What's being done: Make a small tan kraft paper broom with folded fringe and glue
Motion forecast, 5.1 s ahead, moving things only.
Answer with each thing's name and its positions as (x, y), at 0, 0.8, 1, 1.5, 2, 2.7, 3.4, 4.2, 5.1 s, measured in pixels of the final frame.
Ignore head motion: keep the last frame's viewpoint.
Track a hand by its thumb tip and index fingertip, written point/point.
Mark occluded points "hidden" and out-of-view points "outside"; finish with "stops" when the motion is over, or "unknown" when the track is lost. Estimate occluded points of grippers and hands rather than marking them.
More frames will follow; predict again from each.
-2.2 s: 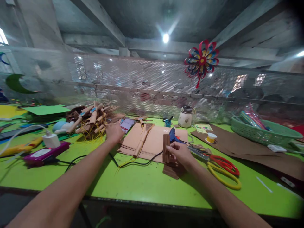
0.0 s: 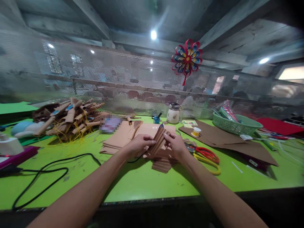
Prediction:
pleated kraft paper piece: (157, 142) (156, 138) (157, 141) (156, 148) (159, 148) (160, 152) (153, 137) (151, 136) (152, 134)
left hand: (157, 143)/(157, 143) (154, 134)/(159, 142) (158, 141)/(160, 146) (161, 146)/(159, 148) (162, 146)/(162, 148) (164, 144)/(166, 147) (154, 134)/(156, 134) (153, 132)/(152, 132) (155, 136)/(153, 135)

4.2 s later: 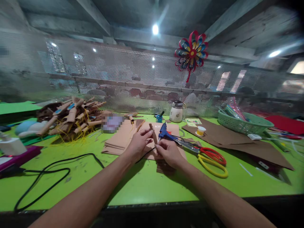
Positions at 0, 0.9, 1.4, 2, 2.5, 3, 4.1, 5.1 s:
pleated kraft paper piece: (154, 136) (154, 134) (153, 131) (151, 128) (154, 128) (151, 126) (152, 126) (154, 128)
scissors with red and yellow handles: (206, 156) (206, 156) (206, 156) (209, 153) (189, 160) (171, 158) (174, 159) (173, 160)
left hand: (155, 132)/(155, 131) (158, 136)/(155, 135) (155, 131)/(154, 128) (151, 134)/(150, 132) (155, 127)/(155, 124) (153, 126)/(151, 123) (153, 126)/(152, 123) (154, 127)/(153, 125)
right hand: (156, 146)/(158, 152) (156, 145)/(159, 151) (206, 155)/(201, 151) (211, 157)/(204, 148) (181, 162)/(180, 148) (166, 162)/(170, 152) (166, 165)/(171, 155) (164, 164)/(168, 154)

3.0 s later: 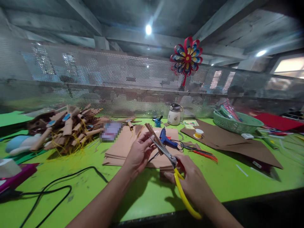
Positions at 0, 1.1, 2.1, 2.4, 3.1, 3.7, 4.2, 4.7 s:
pleated kraft paper piece: (154, 137) (155, 138) (157, 140) (157, 141) (158, 142) (161, 144) stops
scissors with red and yellow handles: (177, 172) (179, 173) (179, 174) (177, 174) (177, 174) (178, 172) (178, 171) (185, 163)
left hand: (155, 138)/(153, 134) (156, 138)/(155, 134) (158, 140)/(156, 136) (158, 141)/(157, 137) (160, 141)/(158, 137) (162, 145)/(161, 141) stops
right hand: (170, 173)/(173, 161) (170, 176)/(174, 164) (169, 175)/(172, 164) (168, 173)/(171, 162) (168, 174)/(170, 164) (169, 171)/(171, 159) (170, 171)/(170, 159) (178, 162)/(180, 154)

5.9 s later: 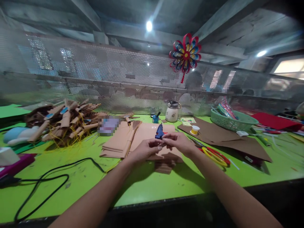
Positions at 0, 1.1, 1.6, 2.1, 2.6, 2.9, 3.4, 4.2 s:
left hand: (164, 149)/(166, 144) (160, 142)/(160, 143) (157, 139)/(154, 143) (155, 137)/(153, 136) (161, 143)/(161, 139) (160, 142)/(160, 139) (162, 149)/(161, 147) (160, 145)/(161, 142)
right hand: (163, 139)/(162, 140) (167, 144)/(165, 138) (165, 150)/(162, 142) (167, 144)/(165, 140) (167, 142)/(166, 139) (166, 144)/(165, 140) (168, 139)/(168, 140) (172, 136)/(171, 135)

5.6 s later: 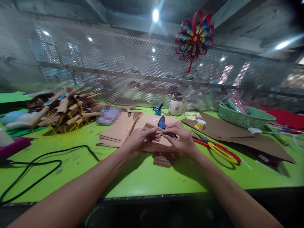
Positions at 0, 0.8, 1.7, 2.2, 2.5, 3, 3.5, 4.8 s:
left hand: (156, 130)/(158, 133) (160, 130)/(159, 136) (161, 134)/(158, 131) (161, 135)/(159, 132) (157, 132)/(158, 131) (160, 135)/(162, 135) (155, 126)/(159, 128) (158, 135)/(157, 137)
right hand: (165, 136)/(162, 133) (165, 135)/(164, 137) (170, 131)/(168, 132) (169, 131)/(169, 133) (168, 130)/(166, 133) (171, 131)/(171, 126) (172, 128)/(173, 123) (153, 152)/(149, 149)

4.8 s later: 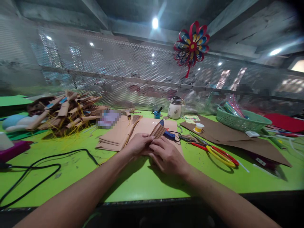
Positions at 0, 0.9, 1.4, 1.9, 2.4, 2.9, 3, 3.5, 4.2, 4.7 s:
pleated kraft paper piece: (156, 132) (159, 138) (161, 136) (161, 135) (160, 135) (159, 136) (159, 136) (157, 138) (157, 138) (155, 136)
left hand: (158, 138)/(156, 141) (163, 145)/(165, 147) (162, 142)/(164, 143) (162, 139)/(163, 143) (161, 138)/(162, 138) (161, 137)/(161, 137) (161, 137)/(162, 138) (160, 137)/(161, 138) (160, 138)/(161, 136) (159, 137)/(160, 134)
right hand: (152, 155)/(148, 152) (165, 135)/(166, 140) (165, 136)/(166, 139) (162, 142)/(160, 138) (161, 142)/(159, 137) (160, 143)/(159, 140) (159, 143)/(159, 141) (159, 145)/(163, 146) (161, 144)/(163, 144) (222, 155)/(221, 155)

